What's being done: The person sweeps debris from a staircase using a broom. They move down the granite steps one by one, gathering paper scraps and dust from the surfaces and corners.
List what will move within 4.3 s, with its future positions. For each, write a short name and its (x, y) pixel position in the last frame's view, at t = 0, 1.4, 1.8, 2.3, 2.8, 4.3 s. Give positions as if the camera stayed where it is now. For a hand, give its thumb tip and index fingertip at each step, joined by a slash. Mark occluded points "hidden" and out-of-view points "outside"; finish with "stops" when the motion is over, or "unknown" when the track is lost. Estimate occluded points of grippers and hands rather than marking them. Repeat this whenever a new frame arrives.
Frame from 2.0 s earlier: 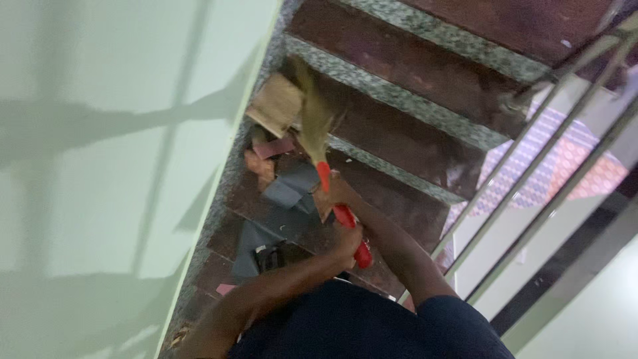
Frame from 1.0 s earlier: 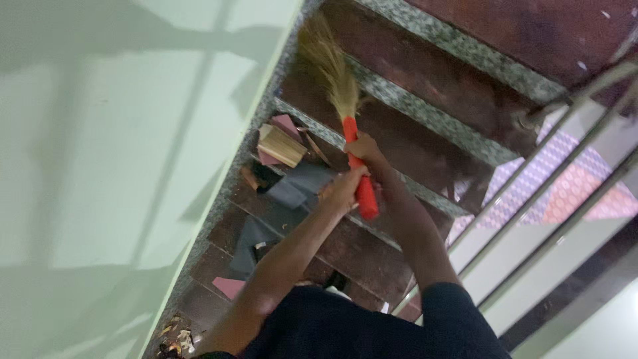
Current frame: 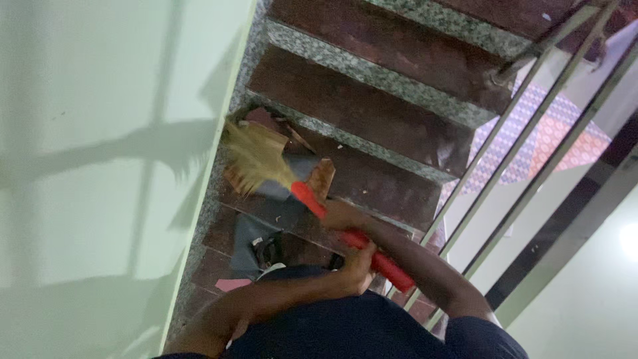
grass broom with red handle: (302, 191) (268, 163) (305, 164) (324, 118) (269, 136) (259, 171)
left hand: (372, 243)/(378, 241) (316, 207)/(318, 210) (375, 237)/(374, 235) (347, 175)/(348, 177) (301, 179)/(305, 181) (313, 218)/(315, 219)
right hand: (322, 227)/(315, 193) (274, 190)/(277, 170) (321, 203)/(322, 172) (323, 142)/(326, 129) (274, 158)/(276, 142) (275, 197)/(276, 175)

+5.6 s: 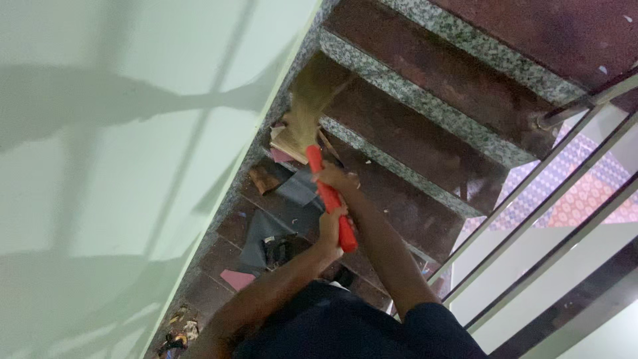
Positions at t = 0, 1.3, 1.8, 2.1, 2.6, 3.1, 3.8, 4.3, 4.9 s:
grass broom with red handle: (313, 152) (465, 245) (426, 249) (409, 255) (370, 237) (409, 209) (302, 167) (484, 169) (447, 177)
left hand: (345, 209)/(345, 209) (436, 336)/(429, 320) (367, 294)/(363, 289) (348, 295)/(348, 288) (320, 279)/(317, 281) (367, 257)/(364, 258) (335, 234)/(335, 240) (452, 283)/(448, 273) (412, 233)/(410, 235)
right hand: (312, 178)/(316, 168) (441, 270)/(451, 260) (392, 256)/(401, 258) (375, 260)/(381, 263) (340, 243)/(342, 246) (388, 213)/(401, 215) (302, 193)/(311, 174) (447, 213)/(474, 191) (420, 193)/(434, 185)

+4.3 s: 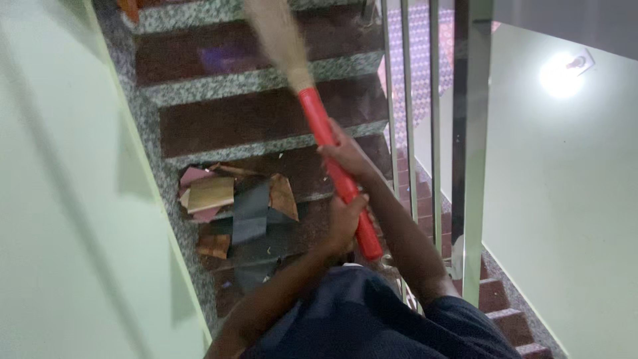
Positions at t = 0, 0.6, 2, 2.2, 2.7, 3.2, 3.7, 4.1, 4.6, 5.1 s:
grass broom with red handle: (310, 100) (313, 123) (323, 112) (264, 124) (215, 144) (377, 94) (249, 116) (185, 170) (305, 167) (345, 157)
left hand: (363, 198)/(358, 193) (327, 185)/(328, 187) (324, 172)/(328, 170) (286, 177)/(289, 181) (261, 190)/(263, 190) (362, 160)/(362, 161) (263, 169)/(267, 168) (219, 219)/(225, 224) (334, 230)/(335, 231) (337, 223)/(338, 225)
right hand: (319, 153)/(325, 119) (306, 151)/(314, 136) (310, 139)/(315, 133) (258, 151)/(265, 140) (227, 176)/(225, 168) (353, 127)/(363, 118) (238, 144)/(246, 124) (183, 211)/(182, 187) (307, 199)/(309, 191) (329, 189)/(337, 181)

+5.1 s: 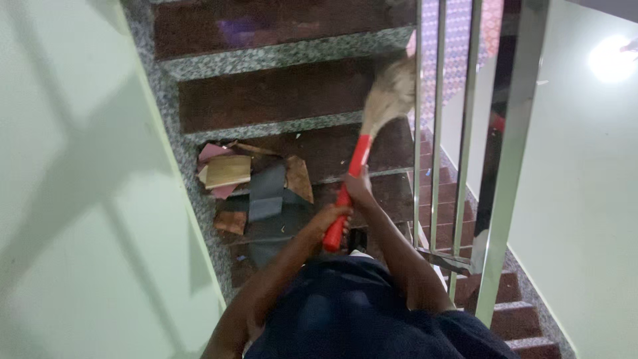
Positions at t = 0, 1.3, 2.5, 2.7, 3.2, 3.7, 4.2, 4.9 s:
grass broom with red handle: (364, 143) (353, 147) (271, 161) (341, 121) (383, 94) (376, 44) (310, 83) (206, 113)
left hand: (351, 211)/(351, 213) (361, 217)/(362, 218) (330, 210)/(332, 212) (381, 206)/(378, 202) (391, 207)/(388, 196) (382, 124)/(380, 121) (299, 143)/(305, 146) (248, 165)/(251, 167)
right hand: (344, 175)/(354, 167) (345, 182)/(350, 173) (290, 191)/(289, 182) (343, 168)/(350, 145) (368, 148)/(379, 127) (365, 77)/(367, 74) (284, 107)/(298, 100) (208, 148)/(218, 129)

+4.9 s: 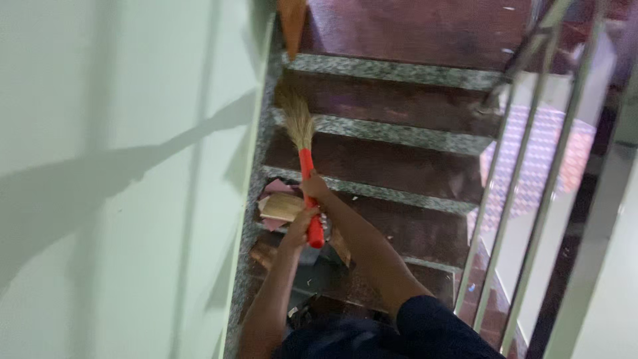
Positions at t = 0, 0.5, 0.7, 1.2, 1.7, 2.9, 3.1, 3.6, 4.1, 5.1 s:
grass broom with red handle: (305, 155) (455, 181) (459, 186) (341, 165) (316, 168) (347, 155) (294, 162) (352, 156) (466, 176) (352, 183)
left hand: (320, 205)/(321, 209) (449, 239)/(449, 240) (449, 244)/(447, 246) (349, 220)/(353, 222) (339, 224)/(342, 227) (352, 208)/(353, 210) (317, 211)/(318, 213) (362, 213)/(364, 215) (447, 238)/(445, 238) (401, 260)/(396, 256)
right hand: (295, 182)/(307, 169) (435, 203)/(443, 194) (440, 200)/(447, 198) (328, 186)/(335, 183) (308, 198)/(324, 177) (332, 175)/(348, 170) (289, 190)/(296, 181) (347, 183)/(354, 175) (444, 200)/(455, 194) (361, 222)/(360, 203)

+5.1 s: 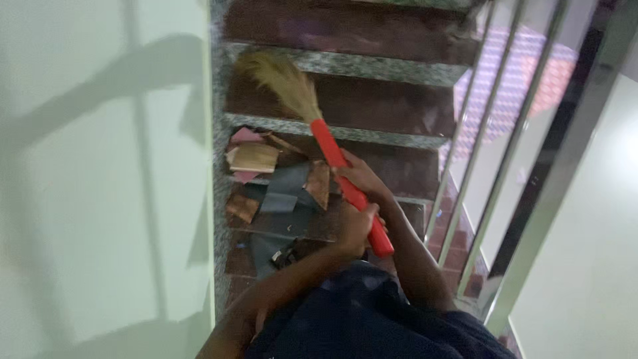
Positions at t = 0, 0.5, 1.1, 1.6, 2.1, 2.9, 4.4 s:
grass broom with red handle: (321, 130) (410, 169) (294, 161) (297, 167) (445, 177) (280, 160) (287, 113)
left hand: (376, 207)/(371, 202) (402, 237)/(401, 230) (319, 221)/(320, 223) (367, 226)/(368, 225) (441, 262)/(440, 257) (338, 208)/(338, 208) (330, 168)/(329, 173)
right hand: (334, 171)/(331, 151) (394, 196)/(400, 194) (295, 196)/(303, 183) (318, 196)/(314, 186) (431, 208)/(434, 201) (294, 184)/(296, 176) (290, 143)/(291, 127)

